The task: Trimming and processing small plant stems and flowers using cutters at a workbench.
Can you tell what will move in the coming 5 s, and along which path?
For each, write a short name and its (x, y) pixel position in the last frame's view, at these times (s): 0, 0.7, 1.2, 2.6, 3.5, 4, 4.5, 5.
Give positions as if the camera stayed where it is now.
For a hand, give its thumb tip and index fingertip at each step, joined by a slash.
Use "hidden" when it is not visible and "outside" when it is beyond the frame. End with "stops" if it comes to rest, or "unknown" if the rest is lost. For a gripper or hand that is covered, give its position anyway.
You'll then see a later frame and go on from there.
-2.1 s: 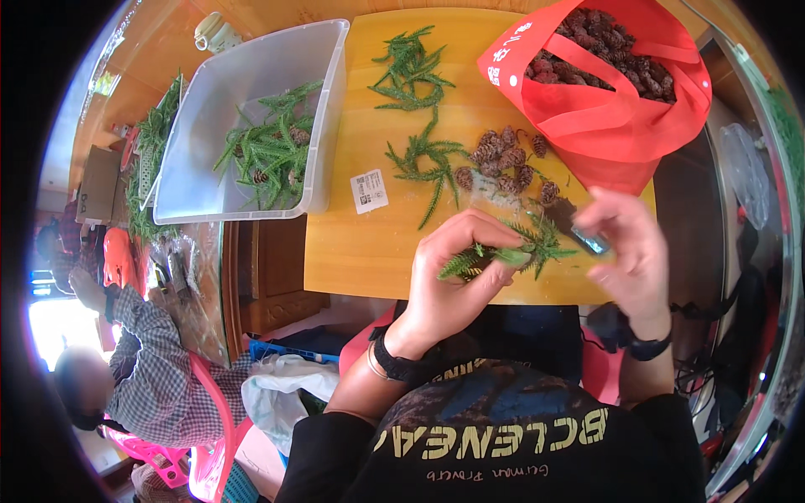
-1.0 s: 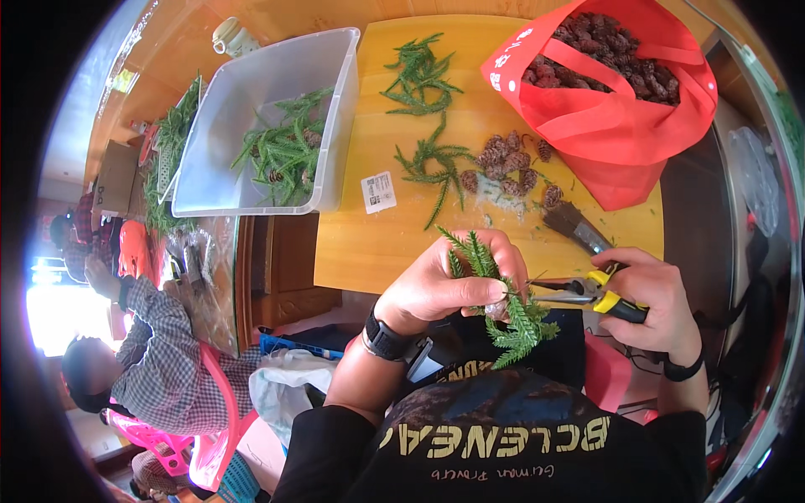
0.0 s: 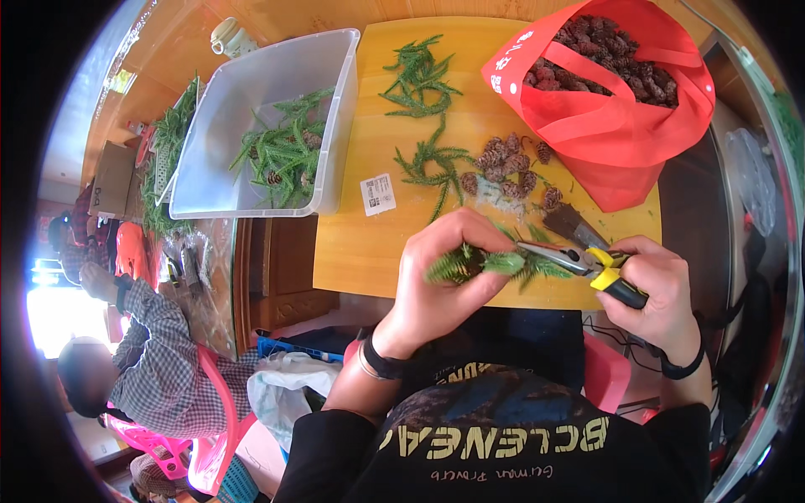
green sprig wreath with pine cone: (501, 262) (493, 264) (501, 281) (502, 278) (520, 298) (523, 304) (512, 285) (534, 258)
yellow and black pliers: (591, 267) (591, 274) (578, 272) (572, 266) (575, 197) stops
left hand: (511, 268)/(497, 253) (495, 264)/(497, 248) (489, 274)/(492, 261) (495, 269)/(496, 259) (523, 294)/(533, 287) (529, 316)/(531, 298) (526, 298)/(525, 276) (536, 280)/(537, 262)
right hand: (602, 297)/(629, 292) (611, 320)/(604, 288) (598, 320)/(595, 290) (590, 312)/(594, 288) (569, 301)/(577, 248) (547, 309)/(563, 289) (558, 298)/(570, 264) (570, 275)/(575, 262)

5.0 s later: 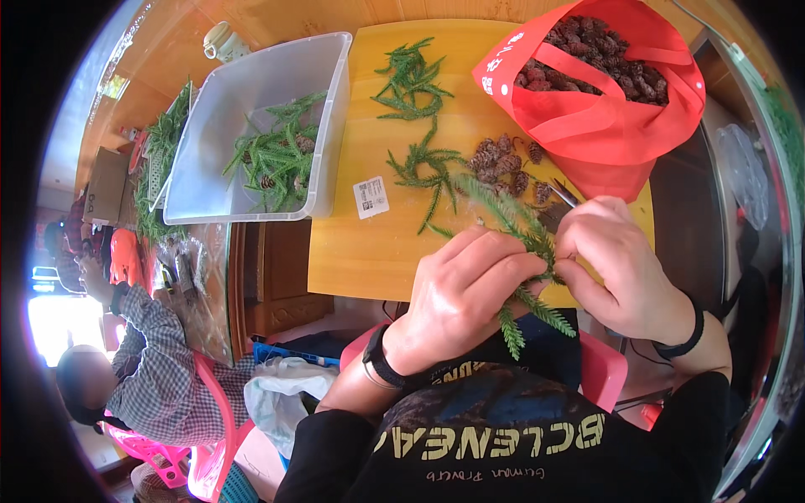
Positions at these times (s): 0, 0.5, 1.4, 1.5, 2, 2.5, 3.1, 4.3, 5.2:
green sprig wreath with pine cone: (528, 258) (519, 290) (518, 294) (516, 300) (535, 271) (520, 306) (521, 303) (535, 281) (510, 281)
yellow and black pliers: (567, 195) (567, 195) (567, 195) (567, 195) (567, 195) (567, 195) (567, 195) (567, 195) (583, 212)
left hand: (531, 280)/(531, 262) (529, 302)/(526, 282) (527, 298)/(525, 277) (530, 308)/(528, 291) (531, 284)/(535, 267) (528, 313)/(530, 298) (530, 307)/(526, 292) (539, 293)/(539, 274) (512, 268)/(522, 255)
right hand: (564, 274)/(569, 261) (565, 292)/(583, 283) (560, 302)/(576, 263) (559, 324)/(571, 279) (572, 274)/(584, 260) (581, 292)/(588, 290) (579, 294)/(587, 282) (583, 281)/(596, 270) (596, 246)/(604, 231)

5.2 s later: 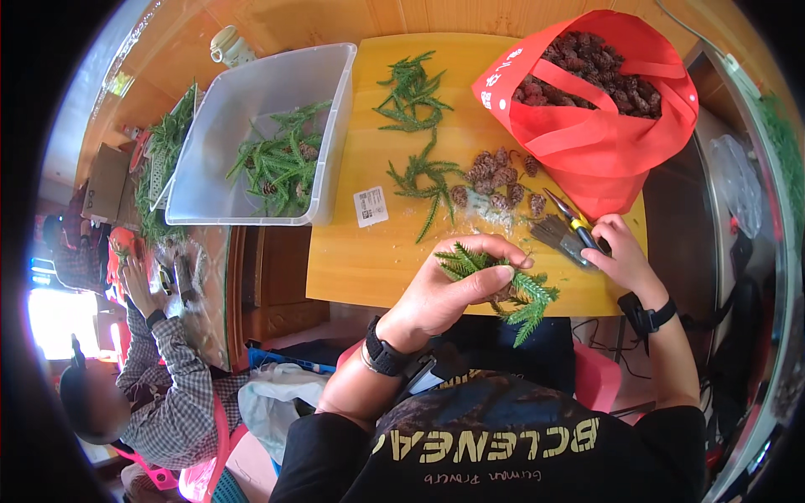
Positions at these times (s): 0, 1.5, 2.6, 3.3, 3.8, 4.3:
green sprig wreath with pine cone: (506, 287) (495, 314) (494, 323) (489, 326) (487, 277) (480, 269)
yellow and black pliers: (577, 223) (583, 285) (582, 295) (582, 300) (587, 272) (580, 268)
left hand: (507, 274)/(517, 262) (493, 288)/(511, 287) (497, 301)/(508, 305) (496, 305)/(501, 320) (494, 275)/(506, 262) (503, 272)/(497, 249)
right hand: (590, 256)/(598, 241) (596, 308)/(618, 299) (594, 315)/(616, 307) (594, 312)/(613, 307) (602, 301)/(625, 302) (598, 303)/(626, 299)

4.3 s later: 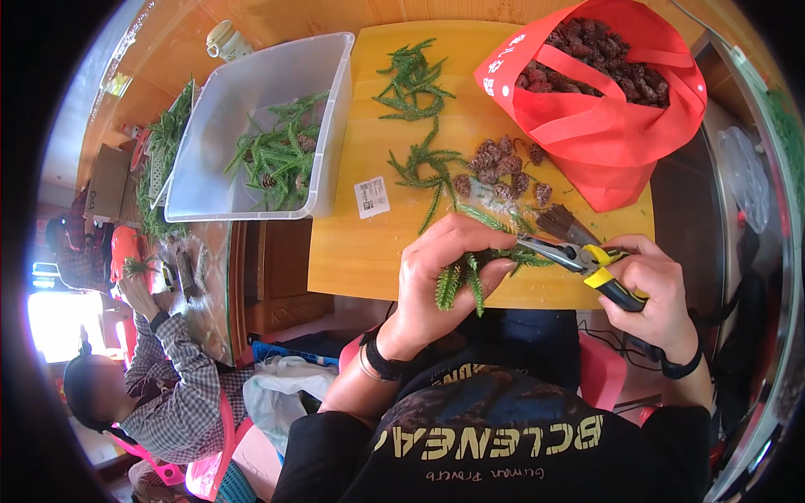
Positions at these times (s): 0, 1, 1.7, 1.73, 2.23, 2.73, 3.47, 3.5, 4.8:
green sprig wreath with pine cone: (484, 262) (499, 249) (503, 278) (502, 279) (488, 280) (481, 267) (471, 262) stops
yellow and black pliers: (587, 262) (598, 298) (595, 341) (595, 345) (590, 331) (577, 296) (587, 290) (593, 283) (586, 261)
left hand: (508, 265)/(502, 242) (514, 276)/(502, 258) (508, 326)/(508, 306) (507, 329)/(508, 309) (492, 323)/(493, 302) (484, 302)/(488, 283) (480, 285)/(473, 262) (476, 281)/(470, 259) (495, 269)/(493, 260)
right hand: (606, 298)/(634, 294) (631, 322)/(652, 307) (646, 361)/(615, 384) (647, 364)/(616, 388) (626, 371)/(595, 364) (609, 332)/(595, 301) (614, 341)/(611, 300) (616, 338)/(616, 297) (603, 294)/(626, 281)

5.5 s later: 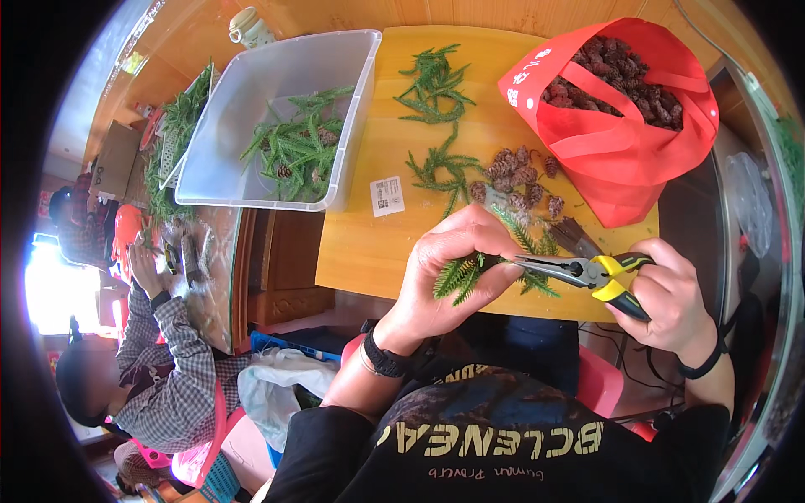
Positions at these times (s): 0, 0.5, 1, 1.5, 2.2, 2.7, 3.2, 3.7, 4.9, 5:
green sprig wreath with pine cone: (491, 262) (492, 257) (496, 260) (499, 268) (501, 266) (503, 250) (503, 254) (508, 249) (322, 109) (322, 109)
yellow and black pliers: (596, 273) (600, 259) (597, 261) (602, 268) (599, 266) (597, 262) (597, 267) (593, 269) (622, 258) (621, 257)
left hand: (514, 272)/(516, 263) (517, 270)/(513, 250) (525, 279)/(518, 239) (524, 297)/(519, 262) (522, 300)/(516, 262) (520, 282)/(514, 252) (520, 282)/(514, 254) (522, 283)/(520, 253) (457, 196)/(452, 166) (454, 190)/(447, 162)
right hand: (614, 302)/(641, 298) (608, 310)/(619, 285) (612, 296)/(631, 278) (621, 292)/(647, 277) (616, 295)/(641, 278) (612, 292)/(637, 277) (604, 304)/(625, 281) (609, 295)/(627, 279) (621, 292)/(635, 290) (621, 293)/(636, 287)

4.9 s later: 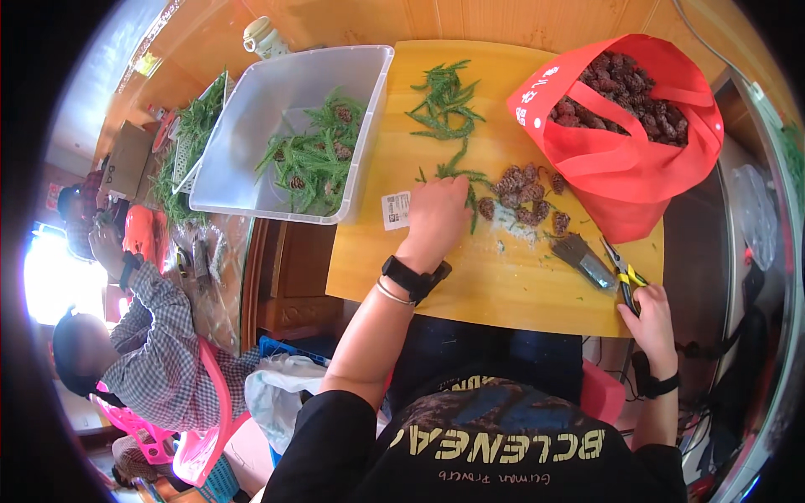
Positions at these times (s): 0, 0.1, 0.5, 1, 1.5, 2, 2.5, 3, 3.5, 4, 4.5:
yellow and black pliers: (625, 274) (625, 273) (633, 274) (633, 274) (633, 274) (633, 274) (633, 274) (627, 264) (631, 277) (611, 287) (589, 273)
green sprig wreath: (458, 175) (461, 180) (501, 213) (514, 229) (526, 252) (527, 279) (523, 277) (515, 268) (518, 277) (530, 281) (528, 284)
left hand: (467, 211)/(462, 182) (463, 205)/(458, 178) (455, 220)/(468, 201) (484, 250)/(500, 221) (522, 280)/(482, 179) (543, 280)/(532, 246) (544, 267)/(534, 247) (520, 244)/(515, 233) (509, 242)/(519, 234) (523, 245)/(533, 241) (520, 253)/(535, 241)
right hand: (624, 307)/(639, 304) (625, 307)/(639, 302) (604, 267)/(604, 255) (550, 259)/(553, 224) (569, 252)/(571, 246) (560, 258)/(550, 255) (556, 254)/(556, 246) (610, 275)/(619, 257) (639, 302)/(646, 291) (609, 323)/(607, 304) (594, 305)/(604, 289)

